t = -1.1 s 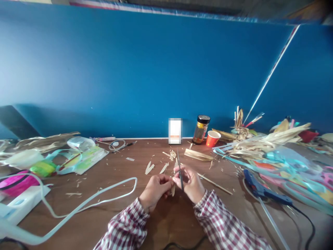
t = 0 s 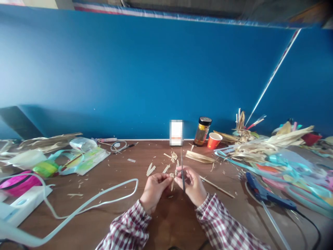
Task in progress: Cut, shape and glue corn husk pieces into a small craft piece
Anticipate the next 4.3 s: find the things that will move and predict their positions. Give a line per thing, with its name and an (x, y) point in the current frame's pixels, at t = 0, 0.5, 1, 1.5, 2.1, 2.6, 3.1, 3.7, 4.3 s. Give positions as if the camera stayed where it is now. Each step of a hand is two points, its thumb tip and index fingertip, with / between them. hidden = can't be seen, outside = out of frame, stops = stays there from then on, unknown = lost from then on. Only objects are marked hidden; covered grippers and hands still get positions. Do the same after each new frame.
black-handled scissors: (183, 175) (173, 181) (173, 182) (173, 182) (174, 184) (175, 182) (175, 188) stops
small corn husk petal: (172, 181) (166, 175) stops
left hand: (175, 177)/(173, 181) (168, 172)/(167, 176) (169, 172)/(166, 179) (168, 172)/(165, 179) (168, 172)/(165, 178) (168, 172)/(165, 178) (167, 172)/(165, 177) (168, 172)/(165, 178) (168, 172)/(163, 180)
right hand: (175, 179)/(177, 170) (170, 191)/(168, 184) (170, 190)/(167, 183) (169, 190)/(167, 183) (170, 190)/(168, 183) (170, 189)/(169, 181) (167, 194)/(166, 188) (167, 194)/(166, 189) (167, 191)/(167, 187)

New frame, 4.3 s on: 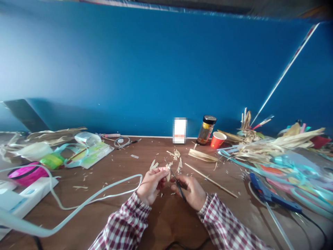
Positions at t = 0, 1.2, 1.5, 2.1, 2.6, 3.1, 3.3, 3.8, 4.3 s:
black-handled scissors: (178, 185) (183, 180) (173, 184) (190, 170) (187, 172) (183, 174) (182, 175) (177, 185) (177, 184)
small corn husk petal: (168, 174) (174, 190) (169, 197) (176, 172) (175, 172) (173, 171) (163, 166) stops
left hand: (171, 169)/(167, 176) (179, 185)/(178, 190) (170, 192)/(171, 196) (183, 176)/(182, 175) (180, 173)/(180, 176) (178, 171)/(177, 175) (169, 166)/(167, 171) (166, 164)/(164, 169) (169, 167)/(167, 171)
right hand: (170, 188)/(170, 184) (177, 184)/(175, 174) (178, 190)/(171, 183) (182, 172)/(185, 165) unknown

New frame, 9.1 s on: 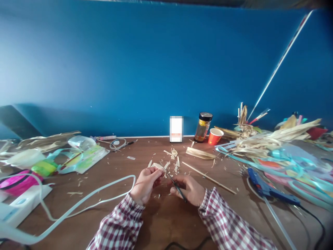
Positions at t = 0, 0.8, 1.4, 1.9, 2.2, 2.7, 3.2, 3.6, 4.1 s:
black-handled scissors: (175, 185) (174, 186) (173, 185) (177, 178) (177, 177) (178, 180) (169, 191) (165, 194) (165, 194)
small corn husk petal: (159, 167) (158, 167) (157, 167) (148, 161) (140, 160) (138, 160) (142, 160) (140, 159) (136, 158)
left hand: (165, 168)/(163, 174) (165, 168)/(163, 174) (165, 168)/(163, 174) (154, 161)/(153, 164) (146, 159)/(146, 161) (144, 158)/(143, 160) (148, 159)/(147, 160) (145, 158)/(145, 161) (141, 157)/(141, 161)
right hand: (168, 194)/(167, 188) (168, 192)/(168, 188) (168, 189)/(168, 186) (179, 184)/(184, 181) (179, 186)/(178, 172) (180, 187)/(183, 182) (180, 187)/(179, 179) (180, 182)/(180, 184) (166, 165)/(165, 167)

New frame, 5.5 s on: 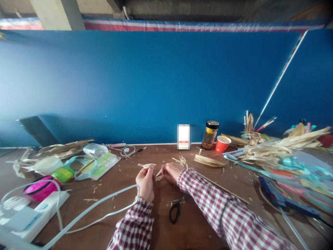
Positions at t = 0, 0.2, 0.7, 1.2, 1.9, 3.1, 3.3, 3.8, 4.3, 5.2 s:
small corn husk petal: (149, 165) (149, 166) (151, 166) (169, 172) (177, 178) (178, 176) (178, 176) (179, 178) stops
small corn husk petal: hidden (168, 168) (191, 156) hidden hidden (183, 176) (183, 176) (184, 176) stops
small corn husk petal: (160, 178) (168, 168) (191, 156) hidden hidden hidden hidden hidden hidden hidden
small corn husk petal: (159, 173) (159, 173) (159, 173) (159, 173) (159, 173) (159, 173) (159, 173) (159, 173) (161, 171) (169, 172)
left hand: (154, 164)/(154, 169) (155, 164)/(154, 169) (156, 164)/(155, 168) (174, 173)/(173, 178) (181, 179)/(181, 181) (181, 179)/(179, 185) (182, 179)/(180, 184) unknown
right hand: (166, 174)/(164, 176) (172, 168)/(172, 166) (194, 153)/(192, 155) (178, 171)/(176, 167) (179, 182)/(181, 185) (180, 180)/(182, 186) (180, 180)/(182, 186) (181, 180)/(183, 185) stops

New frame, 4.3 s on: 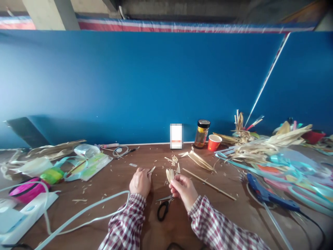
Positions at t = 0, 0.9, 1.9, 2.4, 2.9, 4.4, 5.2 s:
small corn husk petal: (169, 175) (170, 174) (172, 173) (172, 173) (169, 177) (151, 175) (154, 175)
small corn husk petal: (152, 170) (159, 170) (164, 172) (165, 173) (166, 174) hidden hidden
left hand: (150, 172)/(151, 172) (160, 172)/(160, 175) (168, 175)/(166, 177) (165, 174)/(165, 174) (168, 177)/(164, 171) (150, 175)/(151, 169) (149, 172)/(151, 166)
right hand: (170, 178)/(172, 182) (171, 177)/(173, 181) (171, 177)/(174, 175) (172, 177)/(174, 175) (170, 179)/(174, 177) (172, 180)/(171, 175) (173, 179)/(171, 175)

